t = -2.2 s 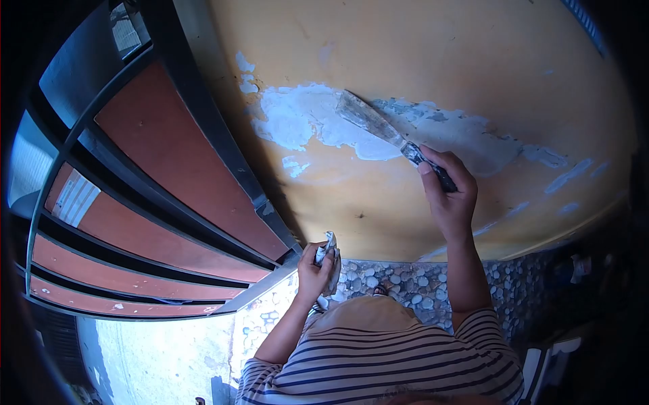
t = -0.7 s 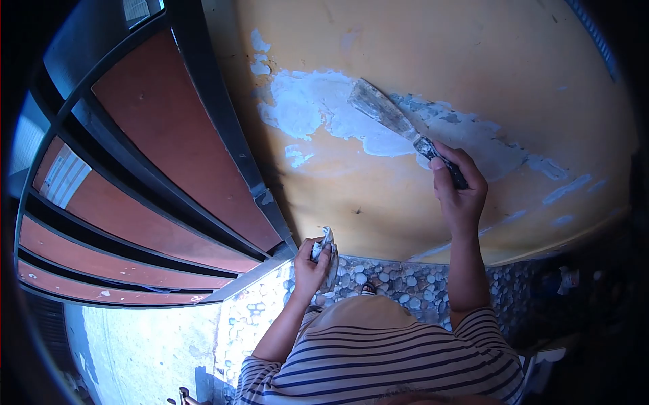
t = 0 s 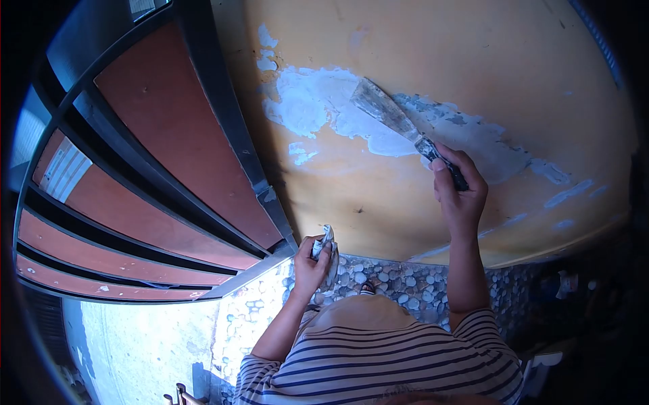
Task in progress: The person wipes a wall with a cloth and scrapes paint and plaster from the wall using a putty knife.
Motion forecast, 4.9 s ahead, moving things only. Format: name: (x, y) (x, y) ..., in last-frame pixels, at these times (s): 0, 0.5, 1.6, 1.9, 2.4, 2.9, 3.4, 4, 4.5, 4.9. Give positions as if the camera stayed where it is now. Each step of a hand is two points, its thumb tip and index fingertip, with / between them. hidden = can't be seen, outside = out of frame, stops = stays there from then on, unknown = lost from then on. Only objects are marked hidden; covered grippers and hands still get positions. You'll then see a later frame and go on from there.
putty knife with black handle: (405, 127) (402, 126) (418, 132) (414, 132) (406, 126) (399, 128) (391, 126) (359, 120) (402, 161) (392, 118)
crumpled white cloth: (327, 252) (326, 251) (329, 252) (330, 251) (330, 251) (327, 252) (325, 251) (327, 247) (325, 217) (333, 233)
left hand: (327, 246)/(324, 240) (327, 246)/(324, 241) (330, 247)/(326, 241) (330, 245)/(328, 241) (329, 246)/(328, 243) (328, 247)/(325, 243) (324, 245)/(322, 240) (329, 242)/(325, 235) (322, 211)/(317, 202) (333, 229)/(330, 221)
right hand: (434, 162)/(435, 146) (431, 162)/(432, 146) (448, 169)/(449, 153) (445, 168)/(447, 153) (436, 163)/(437, 147) (428, 164)/(429, 149) (421, 165)/(423, 149) (393, 155)/(395, 137) (432, 196)/(433, 180) (426, 155)/(427, 141)

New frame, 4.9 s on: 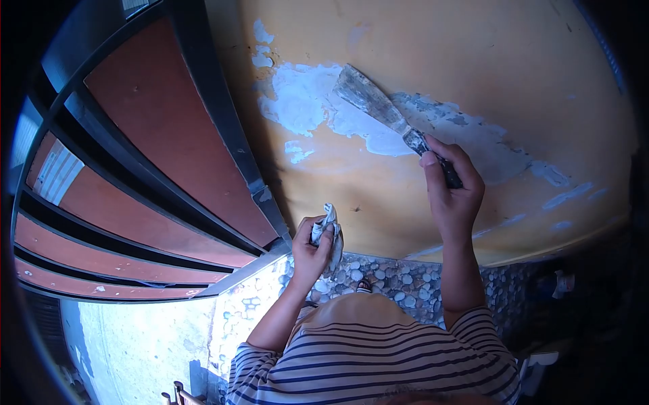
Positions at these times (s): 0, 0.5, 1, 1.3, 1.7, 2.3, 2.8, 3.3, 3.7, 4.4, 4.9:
putty knife with black handle: (391, 117) (386, 114) (406, 121) (388, 113) (384, 113) (362, 110) (365, 190) (376, 216) (368, 229) (381, 162) (411, 140)
crumpled white cloth: (330, 233) (326, 235) (326, 239) (324, 241) (320, 242) (316, 243) (314, 239) (321, 245) (322, 241) (317, 255) (312, 260)
left hand: (330, 229)/(326, 221) (325, 232)/(322, 224) (325, 235)/(322, 228) (322, 238)/(319, 230) (318, 239)/(315, 231) (314, 240)/(311, 232) (299, 221)/(302, 216) (305, 222)/(320, 218) (306, 218)/(316, 212) (301, 233)/(308, 229) (297, 239)/(303, 233)
right hand: (427, 156)/(427, 141) (428, 154)/(426, 140) (442, 158)/(441, 144) (429, 149)/(428, 136) (424, 147)/(424, 134) (407, 144)/(407, 128) (403, 215)/(402, 199) (397, 236)/(395, 223) (393, 247)/(391, 235) (403, 202)/(402, 181) (435, 178)/(436, 162)

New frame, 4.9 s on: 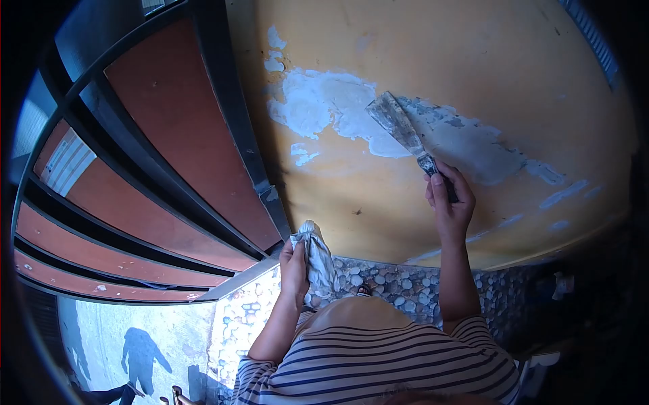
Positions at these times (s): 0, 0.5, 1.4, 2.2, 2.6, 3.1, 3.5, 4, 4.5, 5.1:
putty knife with black handle: (412, 142) (407, 134) (364, 134) (354, 138) (418, 169) (455, 187) (425, 165) (416, 137) (409, 131) (410, 131)
crumpled white cloth: (316, 259) (320, 258) (320, 259) (326, 256) (311, 179) (406, 133) (365, 185) (323, 242) stops
left hand: (302, 239)/(308, 234) (304, 241)/(310, 233) (305, 241)/(311, 237) (314, 238)/(320, 234) (307, 173)/(299, 156) (395, 146)/(405, 115) (361, 203)/(365, 179) (328, 248)/(324, 234) stops
right hand: (434, 177)/(435, 162) (434, 167)/(433, 154) (398, 167)/(396, 150) (383, 169)/(383, 155) (441, 209)/(440, 192) (470, 225)/(468, 210) (447, 200)/(446, 184) (438, 172)/(438, 158) (436, 167)/(436, 152) (438, 167)/(439, 153)

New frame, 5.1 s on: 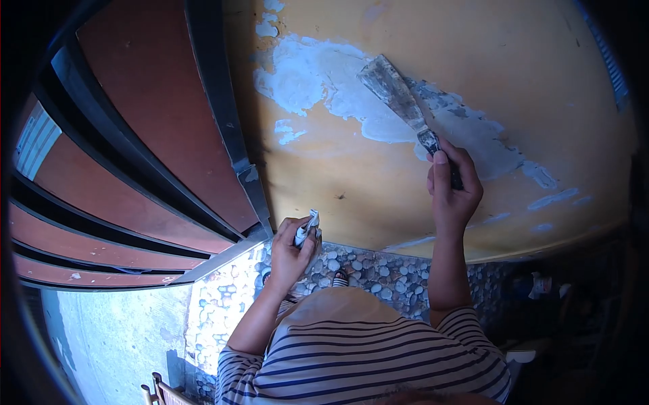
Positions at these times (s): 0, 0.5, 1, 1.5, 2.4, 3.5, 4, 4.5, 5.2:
putty knife with black handle: (412, 115) (419, 119) (410, 109) (412, 109) (390, 126) (419, 134) (419, 128) (413, 122) (414, 120)
right hand: (439, 157)/(440, 143) (442, 157)/(444, 143) (438, 150)/(439, 136) (436, 148)/(438, 135) (411, 165)/(412, 149) (440, 171)/(441, 156) (441, 165)/(443, 151) (439, 160)/(441, 146) (439, 157)/(440, 145)

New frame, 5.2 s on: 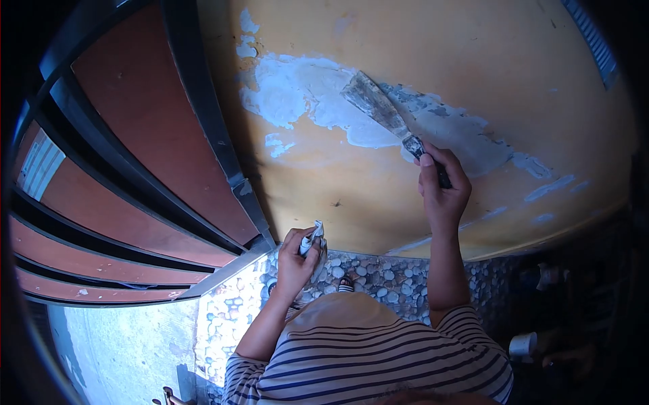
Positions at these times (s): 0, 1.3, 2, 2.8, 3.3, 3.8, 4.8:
putty knife with black handle: (394, 124) (364, 103) (328, 169) (367, 203) (346, 149) (332, 134) (315, 120)
crumpled white cloth: (313, 241) (308, 242) (297, 242) (296, 239) (293, 253) stops
left hand: (317, 242)/(315, 230) (309, 241)/(307, 229) (294, 229)/(290, 218) (280, 219)/(287, 216) (278, 232)/(285, 231) stops
right hand: (422, 158)/(422, 145) (398, 135)/(397, 123) (365, 188)/(363, 172) (386, 231)/(382, 220) (364, 179)/(366, 164) (348, 165)/(350, 151) (334, 153)/(334, 143)

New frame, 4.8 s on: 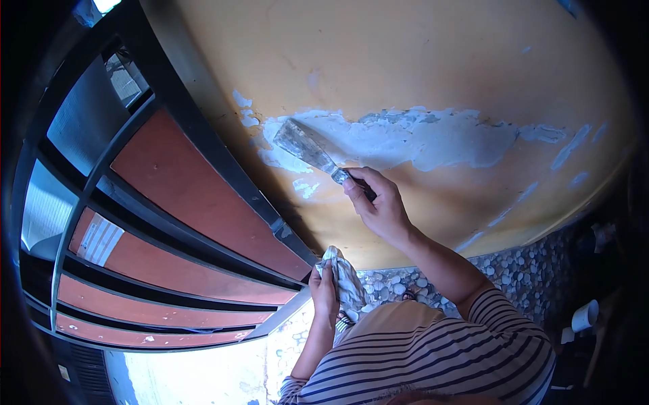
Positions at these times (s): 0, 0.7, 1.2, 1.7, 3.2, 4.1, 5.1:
putty knife with black handle: (323, 162) (423, 151) (409, 148) (416, 149) (438, 151) (398, 151) (420, 236)
crumpled white cloth: (344, 277) (355, 275) (352, 277) (352, 277) (354, 275) (358, 275) (362, 266)
left hand: (327, 262)/(332, 260) (337, 258)/(342, 255) (336, 260)/(341, 257) (335, 259)/(340, 256) (338, 259)/(342, 255) (341, 258)/(346, 255) (344, 249)/(348, 245)
right hand: (347, 186)/(346, 177) (448, 174)/(447, 158) (435, 168)/(434, 154) (439, 169)/(438, 155) (460, 171)/(459, 158) (422, 170)/(423, 156) (432, 250)/(430, 236)

